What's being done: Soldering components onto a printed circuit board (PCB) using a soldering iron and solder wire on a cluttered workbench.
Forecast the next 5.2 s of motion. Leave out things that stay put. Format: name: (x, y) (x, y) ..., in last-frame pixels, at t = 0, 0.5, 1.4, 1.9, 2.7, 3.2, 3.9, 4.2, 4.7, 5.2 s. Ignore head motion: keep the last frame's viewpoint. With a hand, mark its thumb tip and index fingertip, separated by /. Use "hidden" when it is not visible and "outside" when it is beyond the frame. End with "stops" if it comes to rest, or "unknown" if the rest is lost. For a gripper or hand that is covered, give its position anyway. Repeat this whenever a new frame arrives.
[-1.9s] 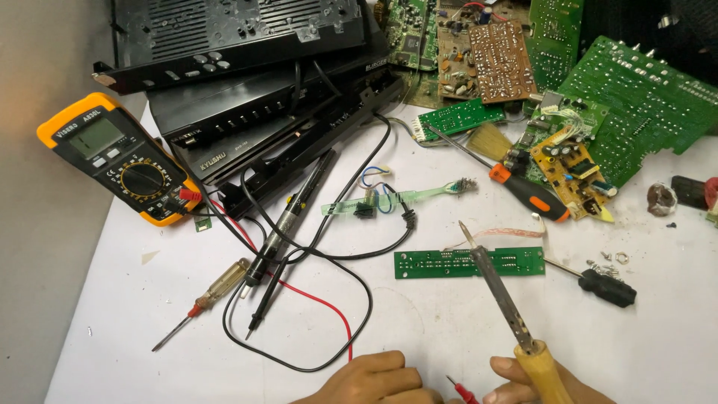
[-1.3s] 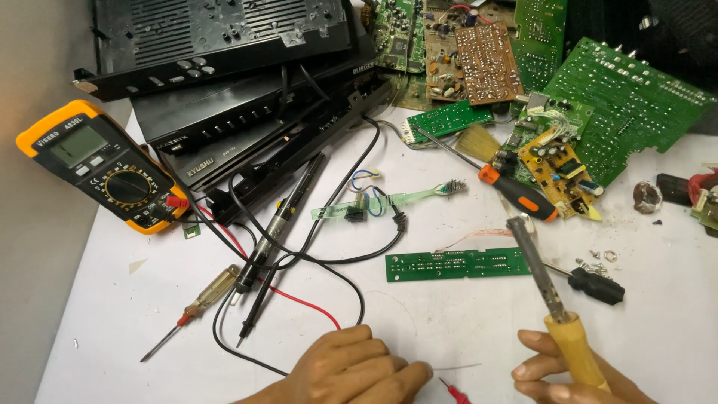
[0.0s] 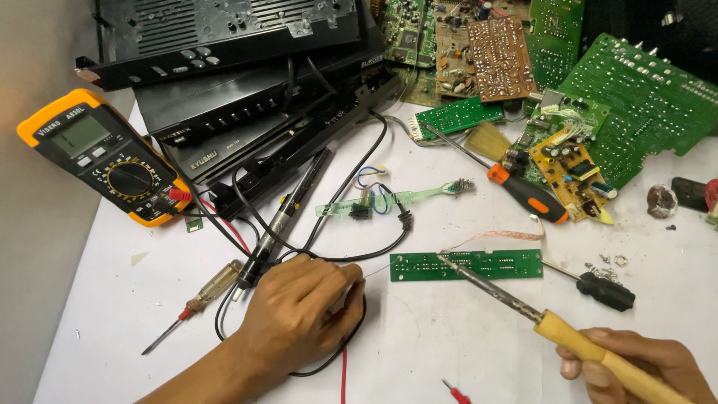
soldering iron with wooden handle: (543, 321) (532, 319) (523, 311) (533, 312) (508, 315) (503, 315) (503, 315) (503, 314) (503, 315) (514, 317)
small spool of solder wire: (337, 305) (338, 307) (345, 300) (349, 296) (342, 298) stops
left hand: (364, 280)/(356, 282) (368, 285)/(364, 280) (363, 279)/(371, 275) stops
right hand: (596, 334)/(560, 352) (597, 338)/(551, 347) (582, 331)/(585, 326) (591, 332)/(590, 334) (559, 364)/(554, 325) (559, 341)/(560, 329) (557, 340)/(561, 328) (559, 338)/(557, 325) (558, 339)/(558, 327) (573, 338)/(578, 329)

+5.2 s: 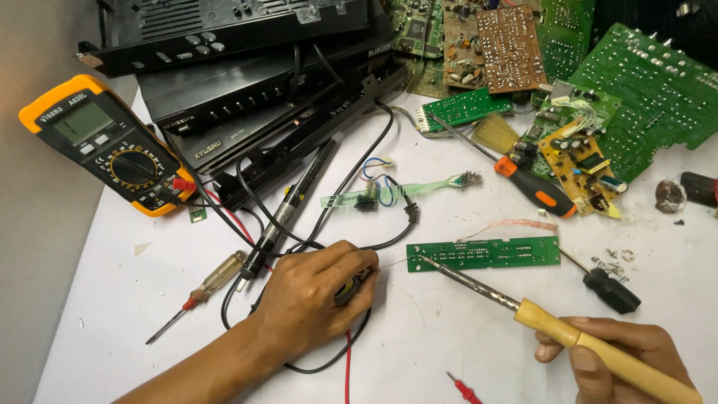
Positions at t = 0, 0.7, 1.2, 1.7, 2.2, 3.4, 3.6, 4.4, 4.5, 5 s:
right hand: (582, 330)/(586, 322) (571, 324)/(567, 326) (570, 324)/(567, 322) (574, 331)/(581, 318) (572, 332)/(579, 321) (579, 325)/(579, 323) (573, 324)/(567, 324) (576, 325)/(573, 321) (575, 324)/(571, 325) (572, 323)/(570, 326)

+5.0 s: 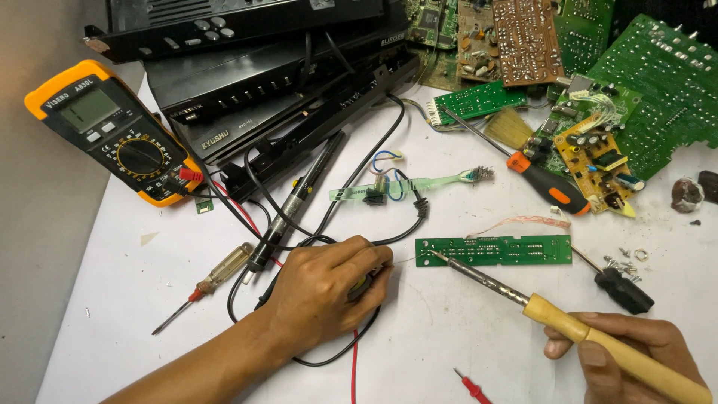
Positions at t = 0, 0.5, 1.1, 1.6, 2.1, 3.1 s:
soldering iron with wooden handle: (531, 304) (529, 304) (531, 306) (530, 304) (528, 305) outside
right hand: (581, 322)/(579, 325) (584, 325)/(590, 322) (585, 320)/(578, 333) (577, 323)/(569, 326) (583, 323)/(577, 326) outside

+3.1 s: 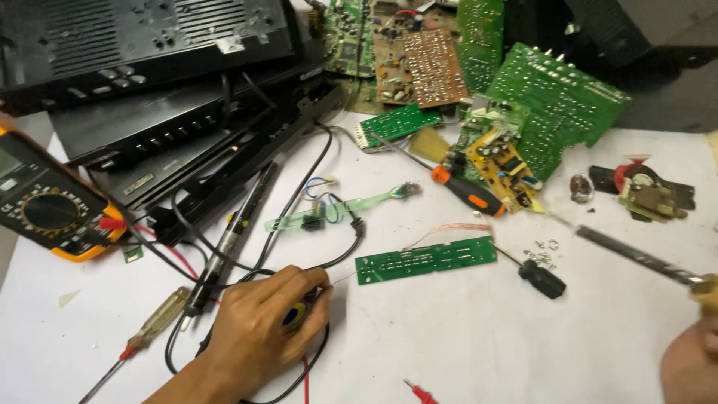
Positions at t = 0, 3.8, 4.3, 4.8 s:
soldering iron with wooden handle: (698, 285) hidden hidden (625, 265)
small spool of solder wire: (296, 314) (305, 310) (306, 310) (314, 308)

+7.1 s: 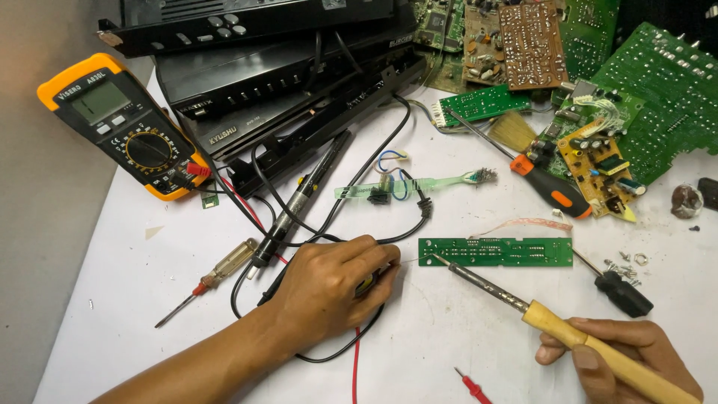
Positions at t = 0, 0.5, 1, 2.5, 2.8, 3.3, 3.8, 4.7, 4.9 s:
right hand: (569, 337)/(559, 326) (574, 334)/(572, 325) (568, 346)/(564, 324) (591, 331)/(591, 330) (588, 333)/(592, 329) (565, 335)/(560, 325) (565, 337)/(559, 327) (577, 338)/(565, 333) (601, 343)/(595, 328)

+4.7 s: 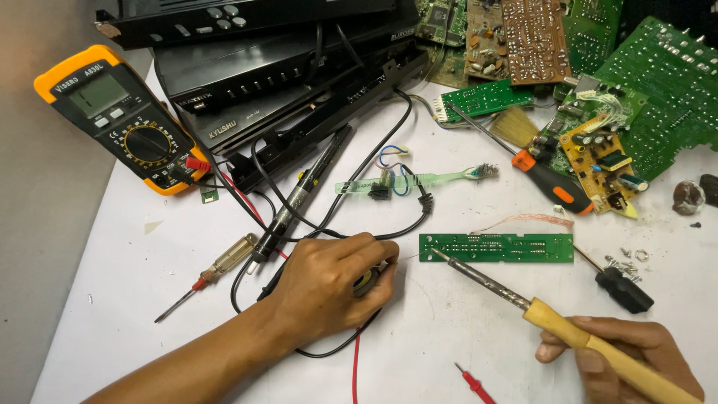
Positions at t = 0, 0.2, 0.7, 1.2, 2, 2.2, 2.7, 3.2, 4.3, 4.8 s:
soldering iron with wooden handle: (531, 309) (542, 310) (557, 301) (548, 305) (536, 309) (536, 309) (532, 308) (532, 309) (540, 299) (534, 296)
right hand: (578, 334)/(565, 329) (602, 339)/(596, 324) (617, 332)/(613, 313) (611, 328)/(610, 323) (588, 330)/(589, 323) (591, 328)/(595, 322) (586, 333)/(581, 323) (583, 335)/(573, 323) (599, 319)/(602, 312) (589, 317)/(591, 307)

